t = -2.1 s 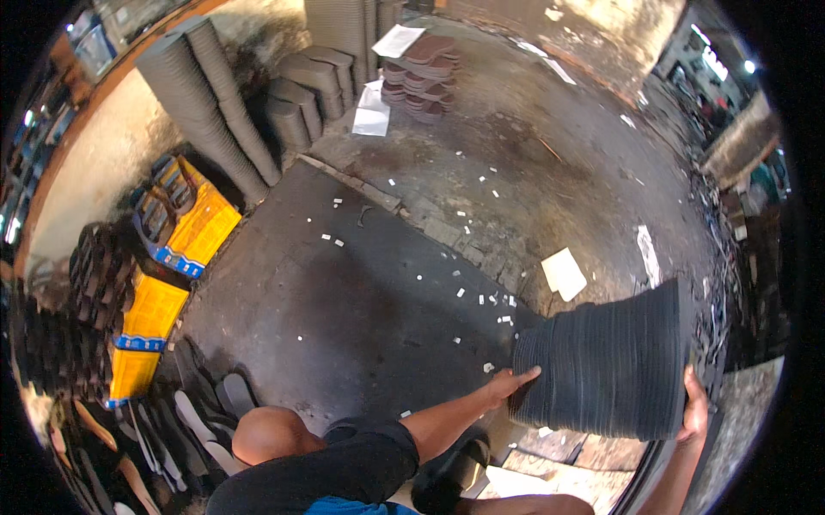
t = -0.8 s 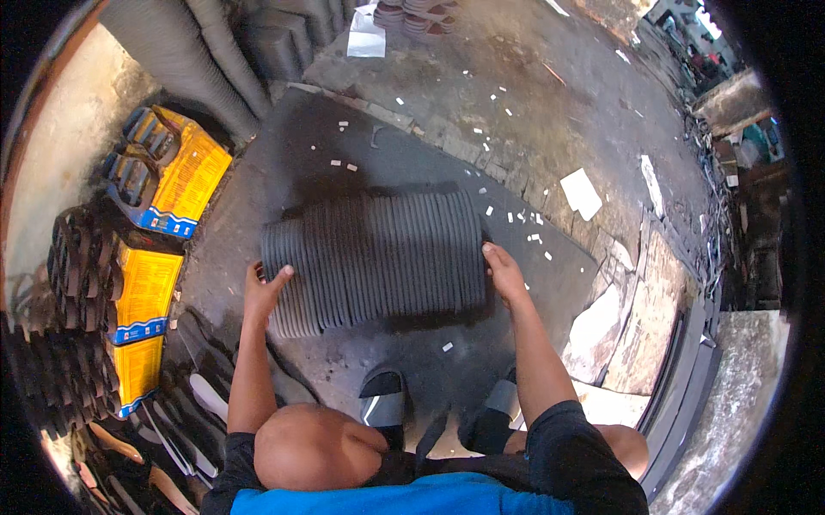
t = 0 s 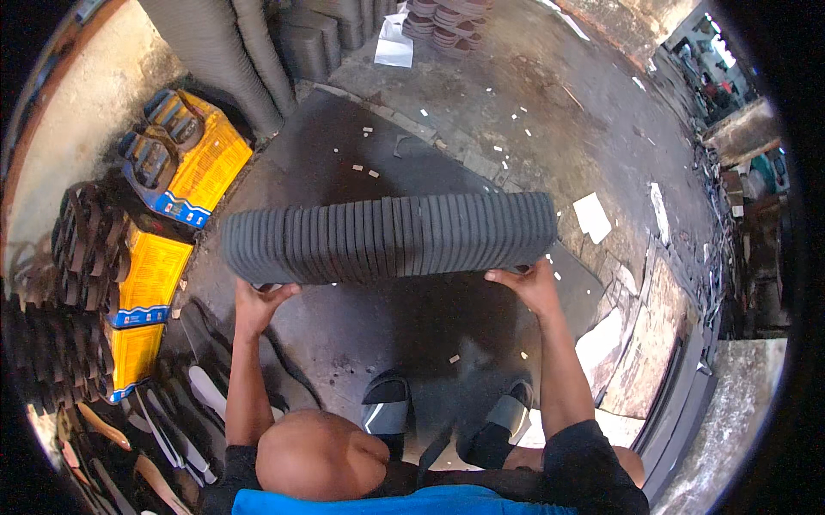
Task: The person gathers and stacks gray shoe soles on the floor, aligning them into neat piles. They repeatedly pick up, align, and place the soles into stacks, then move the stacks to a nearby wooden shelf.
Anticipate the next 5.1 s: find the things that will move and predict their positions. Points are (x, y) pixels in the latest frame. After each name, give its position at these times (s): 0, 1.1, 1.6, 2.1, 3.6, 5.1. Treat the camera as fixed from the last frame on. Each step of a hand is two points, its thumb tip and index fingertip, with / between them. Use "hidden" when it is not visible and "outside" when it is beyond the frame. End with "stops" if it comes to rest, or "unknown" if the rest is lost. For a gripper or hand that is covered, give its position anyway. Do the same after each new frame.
tall stack of gray soles: (389, 238) (395, 274) (397, 272) (403, 272) (361, 271) (368, 266)
left hand: (295, 289)/(262, 254) (357, 303)/(303, 267) (366, 312)/(319, 268) (338, 291)/(291, 262) (274, 291)/(246, 285) (290, 284)/(261, 276)
right hand: (488, 277)/(511, 238) (458, 284)/(511, 253) (453, 275)/(496, 249) (501, 264)/(526, 256) (437, 260)/(458, 252) (447, 267)/(480, 247)

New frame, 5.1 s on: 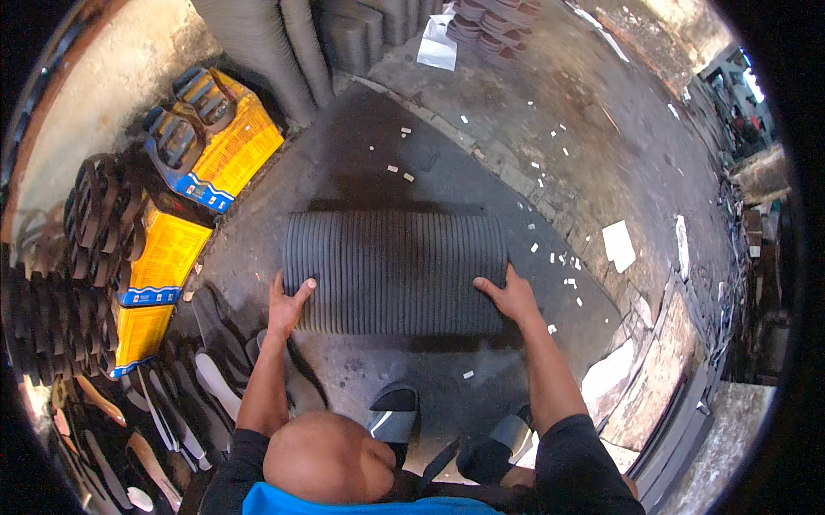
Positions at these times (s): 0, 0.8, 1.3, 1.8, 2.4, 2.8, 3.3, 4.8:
tall stack of gray soles: (394, 273) (380, 123) (326, 150) (335, 105) (330, 173) stops
short stack of gray soles: hidden hidden hidden hidden (273, 383) (277, 380) (336, 373) (368, 409)
left hand: (311, 280)/(281, 269) (334, 204)/(354, 205) (367, 251)/(337, 231) (357, 242)/(326, 220) (286, 416)/(249, 408) (282, 368)/(225, 369) (382, 407)/(364, 351) (388, 459)/(363, 445)
right hand: (473, 282)/(507, 264) (317, 17)/(380, 6) (269, 66)/(291, 59) (268, 22)/(312, 14) (240, 28)/(249, 10) (386, 319)/(349, 285) (412, 322)/(379, 293) (398, 414)/(381, 373)

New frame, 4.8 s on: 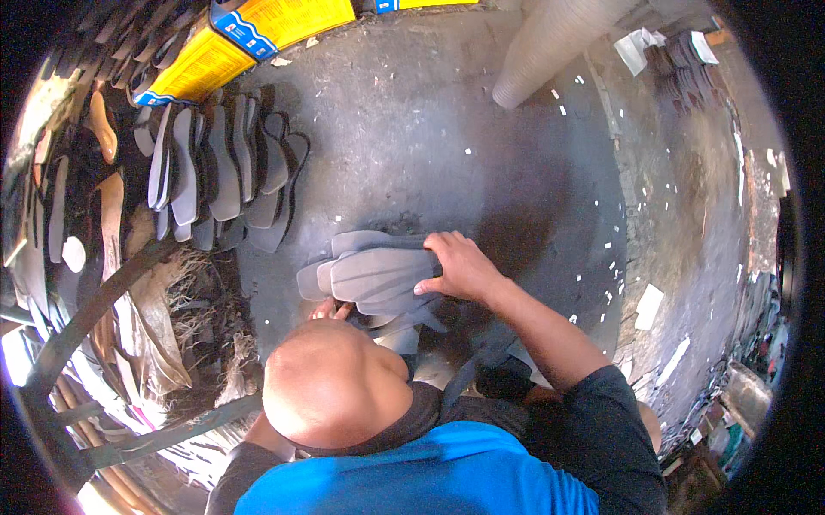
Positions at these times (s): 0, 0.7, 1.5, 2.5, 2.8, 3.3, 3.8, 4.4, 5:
short stack of gray soles: (380, 273) (381, 282) (374, 266) (439, 197) (447, 158) (465, 145) (455, 167) (464, 172) (464, 172)
few gray soles: hidden hidden hidden (407, 273) (420, 264) (342, 238) (322, 222) (391, 258) (393, 217)
left hand: (356, 336)/(342, 308) (357, 332)/(351, 298) (314, 262)/(312, 249) (406, 229)/(399, 195) (390, 281)/(382, 244) (325, 283)/(308, 261) (314, 266)/(290, 250) (373, 306)/(365, 255) (203, 171)/(151, 145)
right hand: (419, 294)/(428, 245) (418, 324)/(426, 282) (404, 310)/(381, 251) (462, 239)/(468, 173) (465, 201)/(494, 147) (472, 197)/(507, 161) (453, 220)/(472, 184) (406, 264)/(390, 236) (403, 250)/(416, 223)

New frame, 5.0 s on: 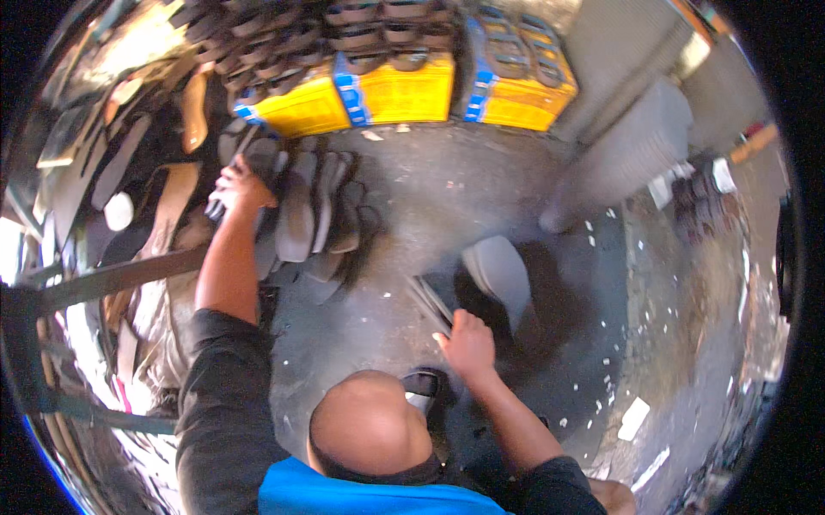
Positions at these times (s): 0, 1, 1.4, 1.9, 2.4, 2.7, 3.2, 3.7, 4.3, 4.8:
few gray soles: (436, 306) (498, 290) hidden hidden hidden hidden hidden hidden hidden hidden
bunch of gray soles: (251, 167) (248, 158) (272, 153) (400, 292) (393, 292) (391, 296) (392, 300) (386, 302) (411, 299) (491, 262)
left hand: (276, 205)/(235, 157) (249, 176)/(230, 149) (265, 191)/(254, 149) (364, 340)/(386, 315) (373, 311)/(358, 302) (376, 307)/(362, 300) (377, 307)/(361, 299) (369, 301)/(385, 296) (410, 347)/(386, 275) (496, 290)/(489, 298)
right hand: (435, 336)/(452, 316) (510, 316)/(534, 286) (494, 296)/(501, 273) (411, 331)/(426, 328) (393, 315)/(435, 279) (401, 307)/(432, 291) (410, 290)/(438, 283) (379, 322)/(412, 296) (408, 338)/(437, 274) (502, 303)/(515, 283)

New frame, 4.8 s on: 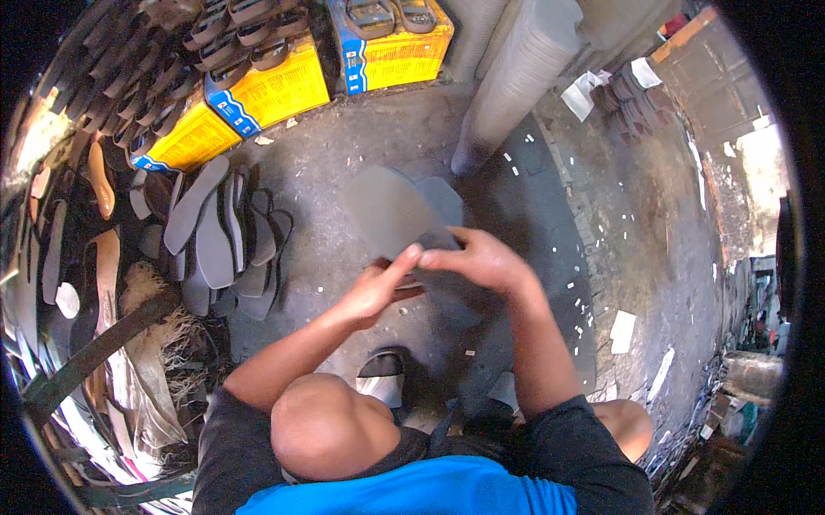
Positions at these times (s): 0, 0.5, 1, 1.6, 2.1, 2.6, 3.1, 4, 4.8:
short stack of gray soles: (441, 212) (420, 258) (370, 263) (356, 229) (380, 246) (375, 252) (380, 263) (380, 253) (395, 235)
bunch of gray soles: (402, 225) (385, 262) (336, 275) hidden hidden hidden hidden hidden hidden
left hand: (412, 253)/(417, 261) (381, 260)/(381, 258) (302, 280)/(322, 270) (353, 288)/(290, 248) (357, 293)/(335, 258) (351, 287)/(329, 255) (362, 277)/(323, 262) (361, 275)/(319, 250) (365, 247)/(351, 218)
right hand: (425, 263)/(441, 238) (432, 259)/(414, 263) (385, 276)/(421, 260) (396, 269)/(426, 223) (407, 280)/(431, 230) (406, 279)/(427, 227) (402, 267)/(429, 253) (407, 261)/(436, 246) (440, 219)/(423, 232)

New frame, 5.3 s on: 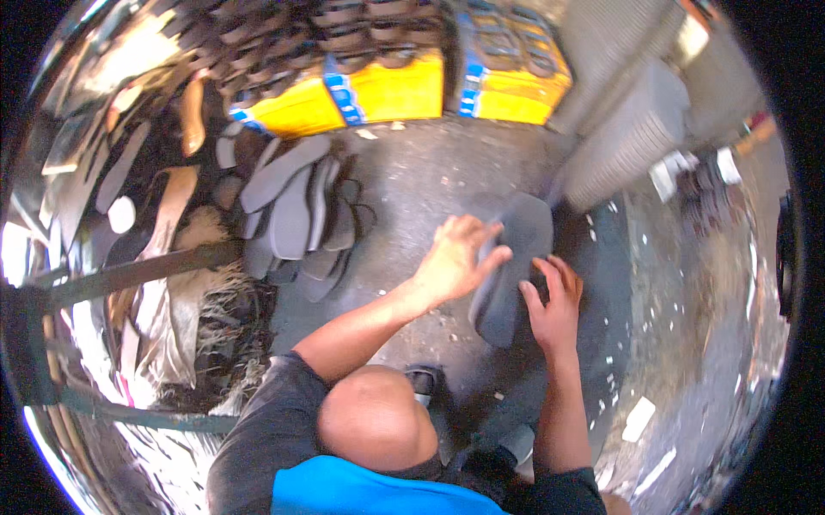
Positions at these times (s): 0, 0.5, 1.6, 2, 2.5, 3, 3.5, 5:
loose bunch of gray soles: (286, 193) (275, 182) (331, 312) (334, 321) (341, 336) (363, 315) (356, 330) (375, 272)
left hand: (494, 253)/(485, 218) (316, 203)/(275, 159) (353, 345)/(348, 337) (324, 329)/(354, 326) (354, 350)/(377, 342) (372, 334)/(381, 332) (359, 346)/(378, 340) (380, 320)/(360, 275)
right hand: (534, 283)/(544, 263) (509, 294)/(532, 258) (366, 336)/(362, 307) (356, 351)/(372, 300) (371, 368)/(377, 313) (382, 358)/(407, 319) (387, 376)/(393, 331) (376, 329)/(411, 268)

